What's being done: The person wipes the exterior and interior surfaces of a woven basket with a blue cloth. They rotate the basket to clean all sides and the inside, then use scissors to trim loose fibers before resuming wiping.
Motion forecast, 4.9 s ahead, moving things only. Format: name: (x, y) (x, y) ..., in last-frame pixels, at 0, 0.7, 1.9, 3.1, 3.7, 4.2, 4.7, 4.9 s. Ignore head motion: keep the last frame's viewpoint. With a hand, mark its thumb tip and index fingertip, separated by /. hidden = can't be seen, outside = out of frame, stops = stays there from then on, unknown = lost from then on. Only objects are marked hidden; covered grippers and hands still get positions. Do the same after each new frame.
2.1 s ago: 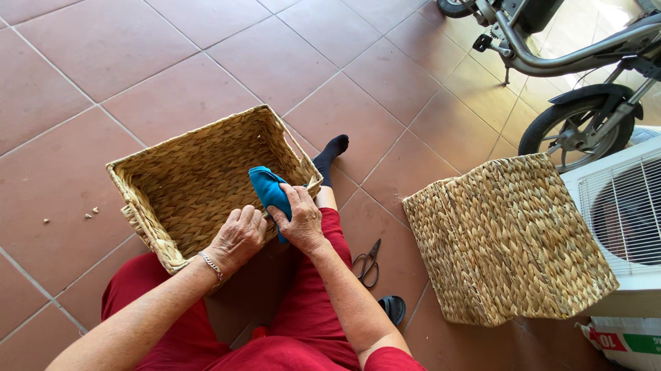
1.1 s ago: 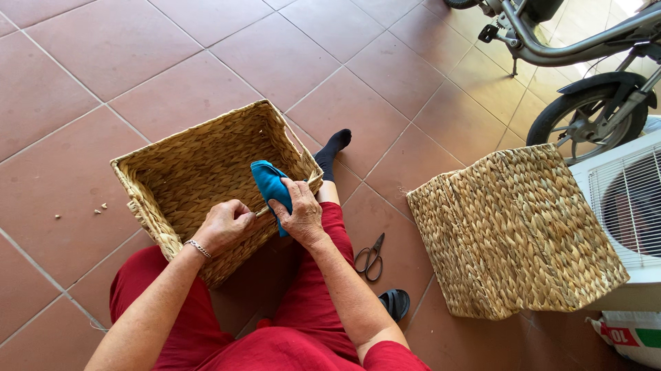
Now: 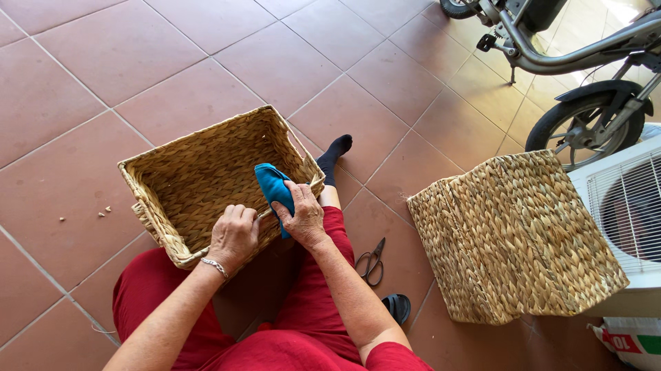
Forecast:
blue cloth: (275, 190) (274, 189) (317, 177) (309, 184) (302, 189) (227, 232) (291, 191) (230, 225)
left hand: (259, 219)/(253, 218) (261, 217)/(252, 218) (261, 222)/(253, 224) (252, 225)/(249, 224) (258, 231)/(256, 221) (222, 247)/(211, 249) (230, 246)/(216, 248) (226, 248)/(215, 238)
right hand: (274, 203)/(286, 180) (274, 203)/(286, 180) (312, 188)/(328, 171) (307, 196)/(320, 178) (303, 203)/(314, 183) (238, 257)/(241, 230) (289, 203)/(305, 184) (236, 246)/(244, 218)

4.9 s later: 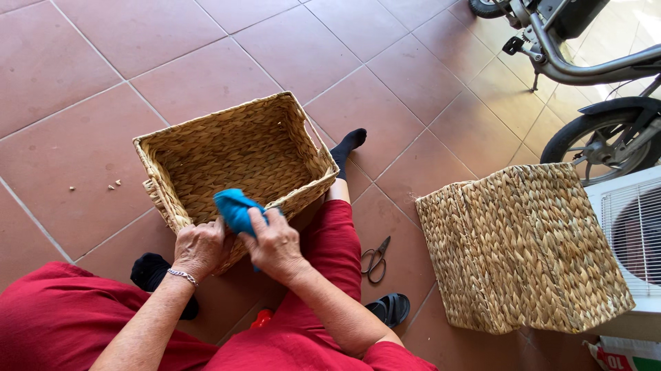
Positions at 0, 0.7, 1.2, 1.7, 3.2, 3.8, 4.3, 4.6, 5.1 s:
woven basket with handle cutouts: (236, 173) (237, 173) (238, 165) (242, 163) (223, 180) (238, 159) (245, 158) (256, 162) (244, 159)
blue cloth: (240, 212) (260, 202) (337, 171) (259, 234) (323, 221) (328, 212) (321, 201) (331, 204) (353, 184)
left hand: (233, 234)/(222, 223) (227, 232)/(222, 231) (233, 230)/(227, 233) (239, 241)/(228, 221) (332, 190)/(318, 184) (328, 181)/(321, 165) (170, 137)/(151, 113) (150, 136)/(153, 130) (154, 139)/(118, 129)
right hand: (244, 234)/(254, 207) (259, 222)/(271, 200) (333, 181)/(348, 166) (268, 242)/(268, 220) (330, 220)/(328, 212) (335, 208)/(330, 201) (325, 202)/(319, 180) (335, 200)/(332, 189) (337, 177)/(334, 168)

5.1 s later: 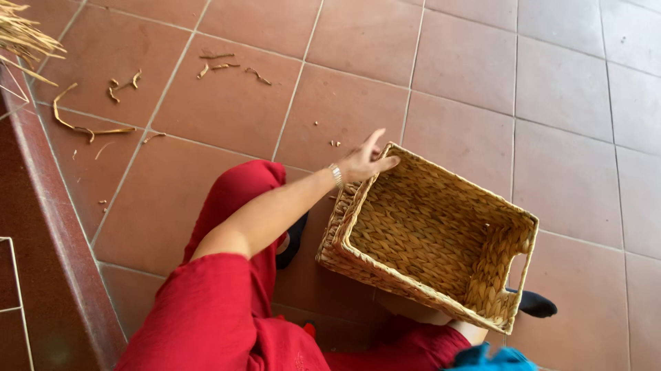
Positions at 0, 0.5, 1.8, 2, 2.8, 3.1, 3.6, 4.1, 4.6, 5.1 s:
woven basket with handle cutouts: (432, 239) (439, 232) (461, 214) (462, 222) (464, 230) (465, 224) (465, 223) (461, 222) (461, 230) (450, 239)
blue cloth: (491, 361) (491, 321) (559, 258) (450, 195) (422, 192) (452, 205) (449, 198) (557, 254) (391, 206) (588, 333)
left hand: (395, 164)/(381, 132) (361, 244)/(361, 188) (385, 203)/(378, 165) (375, 196)/(372, 163) (370, 197)/(374, 167) (381, 203)/(374, 166) (380, 201)/(373, 167) (385, 205)/(379, 167) (374, 199)/(378, 168) (368, 227)/(363, 180)
right hand: (484, 335)/(488, 322) (516, 316)/(517, 298) (540, 258)/(581, 267) (429, 217)/(457, 206) (401, 214)/(428, 205) (440, 224)/(469, 209) (431, 218)/(460, 208) (538, 252)/(575, 254) (374, 224)/(402, 210) (584, 321)/(604, 322)

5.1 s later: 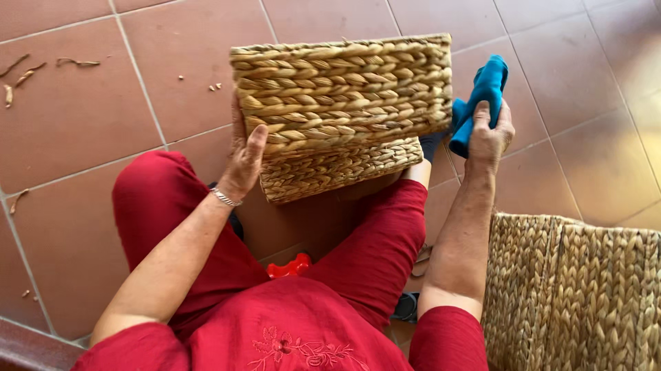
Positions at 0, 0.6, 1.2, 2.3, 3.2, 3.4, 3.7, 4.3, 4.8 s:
woven basket with handle cutouts: (343, 95) (343, 85) (335, 133) (277, 135) (350, 113) stops
blue cloth: (480, 103) (453, 112) (448, 168) (418, 168) stops
dark metal scissors: (421, 260) hidden hidden (428, 265) (473, 223) (511, 164) (407, 72) (374, 58) (384, 41)
left hand: (268, 130)/(236, 89) (280, 163)/(252, 125) (262, 194)/(249, 137) (165, 138)/(170, 130) (328, 57)/(326, 57) (332, 56)/(331, 57) (342, 59)/(337, 63) (349, 60)/(343, 61) (341, 37)/(340, 45)
right hand: (478, 98)/(492, 89) (461, 117)/(456, 104) (455, 171)/(454, 161) (412, 247)/(426, 254) (477, 215)/(474, 222) (509, 183)/(511, 169) (411, 135)/(426, 85) (384, 120)/(387, 67) (389, 100)/(394, 55)

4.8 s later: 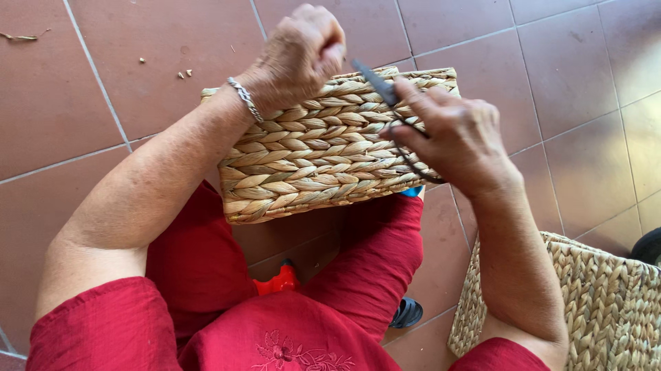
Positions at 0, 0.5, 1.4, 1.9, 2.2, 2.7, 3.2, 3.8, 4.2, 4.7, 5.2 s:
woven basket with handle cutouts: (339, 146) (339, 146) (334, 146) (332, 144) (334, 144) (336, 144) (336, 144) (336, 144) (339, 126) (325, 148) (314, 134)
dark metal scissors: (396, 111) (461, 164) (400, 169) (392, 165) (393, 164) (389, 159) (389, 156) (484, 146) (464, 154) (458, 159) (453, 144)
left hand: (334, 42)/(332, 51) (347, 101)/(342, 101) (351, 122)/(358, 113) (360, 120)/(358, 112) (362, 114)/(365, 108) (349, 99)/(343, 98) (357, 88)/(366, 82) (240, 118)/(210, 72) (277, 224)/(221, 159) (245, 176)/(201, 144) (196, 135)/(179, 106)
right hand: (387, 130)/(397, 79) (441, 178)/(465, 140) (393, 188)/(403, 142) (383, 180)/(391, 135) (383, 176)/(392, 133) (372, 178)/(392, 129) (374, 178)/(392, 132) (467, 142)/(481, 122) (470, 153)/(455, 142) (466, 161)/(455, 143) (460, 154)/(445, 134)

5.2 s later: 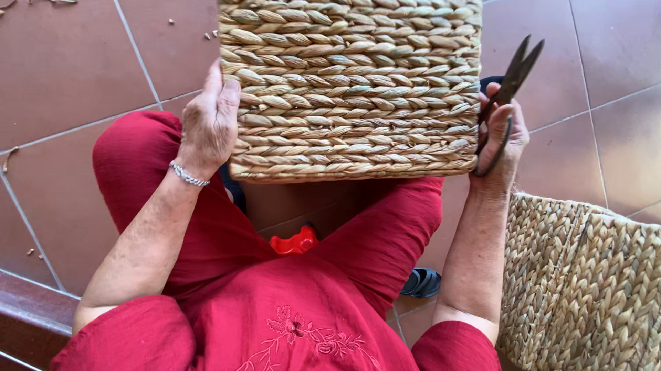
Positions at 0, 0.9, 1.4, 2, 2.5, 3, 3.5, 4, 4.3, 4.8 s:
woven basket with handle cutouts: (351, 88) (331, 95) (324, 89) (325, 90) (327, 89) (330, 95) (332, 99) (340, 103) (343, 112) (358, 123)
dark metal scissors: (503, 103) (342, 147) (299, 125) (298, 122) (290, 124) (397, 137) (387, 155) (438, 169) (462, 189) (466, 215)
left hand: (233, 88)/(217, 59) (252, 115)/(251, 112) (248, 101)/(245, 98) (247, 105)/(245, 98) (247, 95)/(244, 93) (237, 97)/(233, 90) (250, 103)/(245, 105) (258, 111)/(253, 106) (262, 116)/(262, 115) (416, 168)/(422, 167)
right hand: (510, 112)/(494, 93) (335, 165)/(340, 125) (289, 149)/(281, 107) (290, 140)/(279, 101) (279, 146)/(270, 102) (379, 144)/(396, 109) (375, 163)/(389, 130) (426, 172)/(444, 147) (450, 192)/(471, 174) (447, 220)/(478, 199)

